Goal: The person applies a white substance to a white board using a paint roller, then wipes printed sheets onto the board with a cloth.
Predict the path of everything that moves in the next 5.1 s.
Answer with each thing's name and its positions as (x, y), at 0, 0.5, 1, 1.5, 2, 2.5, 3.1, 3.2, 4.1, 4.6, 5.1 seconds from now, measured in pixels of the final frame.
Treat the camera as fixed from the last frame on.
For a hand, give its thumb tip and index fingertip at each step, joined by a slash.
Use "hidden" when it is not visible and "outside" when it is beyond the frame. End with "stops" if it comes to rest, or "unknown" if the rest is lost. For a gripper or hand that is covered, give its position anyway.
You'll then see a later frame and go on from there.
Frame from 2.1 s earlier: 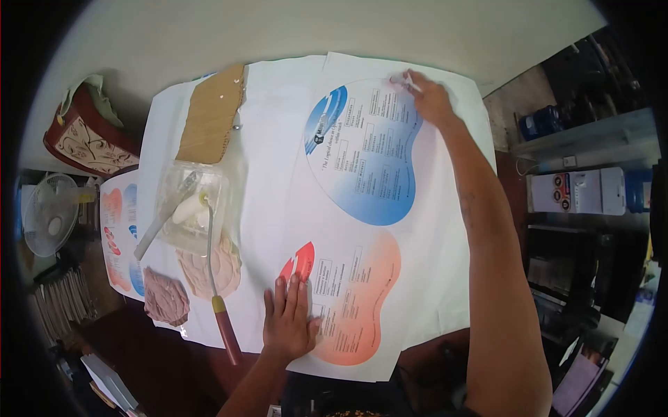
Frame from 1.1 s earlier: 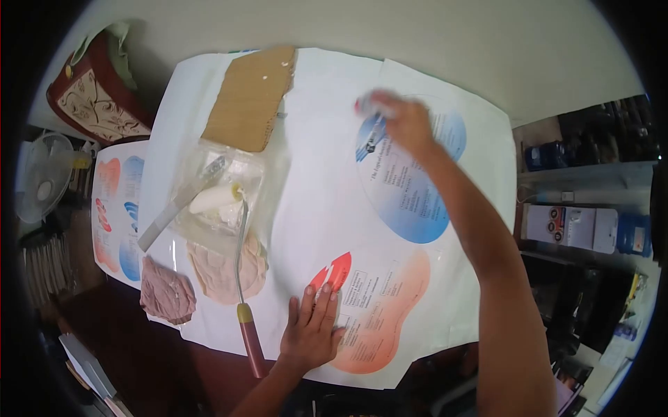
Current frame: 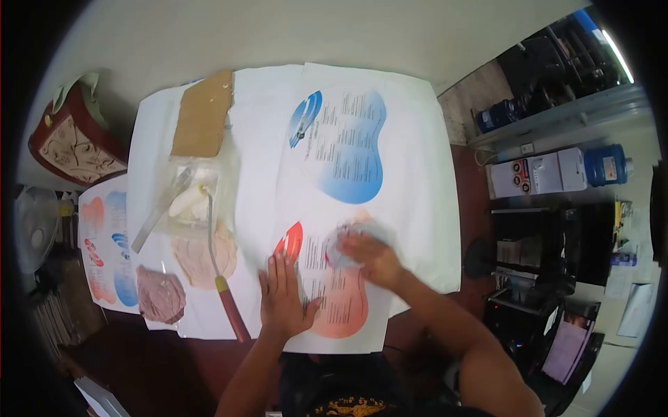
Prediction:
sheet with blue and orange prints: (336, 206) (336, 206) (336, 206) (348, 242) (327, 216) (321, 212) (326, 204) stops
white cloth with red trim: (353, 243) (326, 81) (366, 242) (471, 368) (446, 392) (424, 331) (351, 321) (355, 323) (342, 235) (360, 77) (289, 78)
left hand: (318, 301)/(285, 262) (320, 296)/(285, 261) (316, 285)/(277, 253) (318, 283)/(303, 270) (417, 339)/(385, 300) (333, 325)/(305, 296) (249, 304)/(239, 304) (242, 303)/(233, 304) (309, 284)/(279, 256) stops
right hand: (363, 253)/(342, 236) (332, 85)/(322, 75) (372, 245)/(358, 235) (477, 365)/(473, 366) (460, 389)/(456, 386) (436, 331)/(445, 330) (351, 325)/(345, 311) (348, 328)/(341, 314) (325, 257)/(328, 252) (353, 84)/(354, 83) (285, 86)/(284, 85)

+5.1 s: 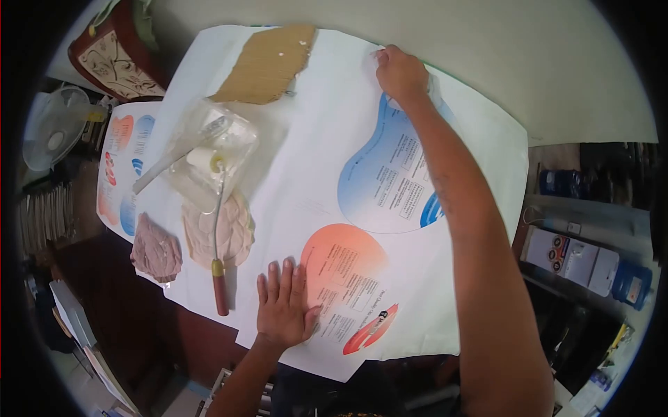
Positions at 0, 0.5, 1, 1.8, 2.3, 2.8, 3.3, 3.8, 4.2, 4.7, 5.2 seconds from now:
sheet with blue and orange prints: (371, 224) (371, 224) (371, 224) (371, 224) (371, 224) (371, 224) (371, 224) (371, 224) (371, 224) (371, 224) (408, 326)
white cloth with red trim: (384, 63) (403, 68) (480, 101) (335, 253) (377, 284) (347, 244) (419, 72) (343, 282) (438, 184) (390, 350) (443, 400)
left hand: (316, 308)/(295, 269) (315, 308)/(295, 270) (315, 306)/(296, 268) (314, 310)/(282, 271) (314, 306)/(286, 270) (314, 307)/(285, 271) (315, 308)/(285, 272) (316, 308)/(286, 272) (317, 307)/(286, 270) (307, 335)/(269, 294) (307, 387)/(261, 348)
right hand: (377, 71)/(376, 68) (394, 66)/(399, 70) (469, 96)/(469, 92) (319, 244)/(319, 243) (358, 292)/(355, 290) (338, 252)/(340, 251) (419, 73)/(420, 72) (323, 283)/(319, 273) (415, 191)/(418, 191) (410, 333)/(407, 334) (445, 397)/(456, 384)

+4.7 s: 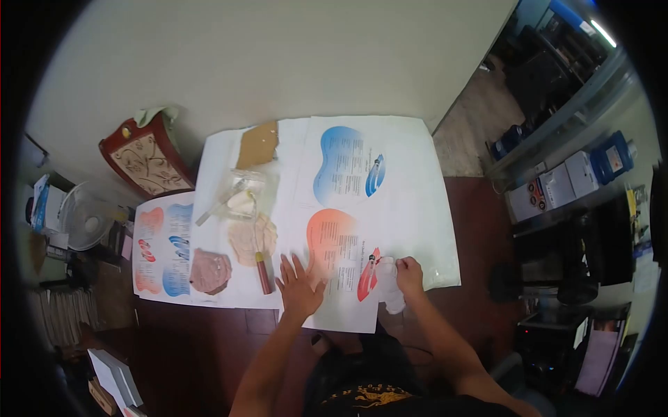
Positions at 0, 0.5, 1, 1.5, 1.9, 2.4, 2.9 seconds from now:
sheet with blue and orange prints: (342, 215) (375, 236) (477, 283) (348, 232) (349, 219) stops
white cloth with red trim: (390, 284) (424, 268) (632, 274) (406, 152) (366, 231) (382, 225) (363, 218)
left hand: (324, 281)/(293, 258) (332, 309)/(292, 277) (338, 330)/(310, 309) (311, 263)/(295, 261) (332, 254)/(317, 233) (332, 254)/(316, 234) (330, 255)/(312, 236)
right hand: (395, 262)/(396, 267) (414, 253)/(420, 247) unknown

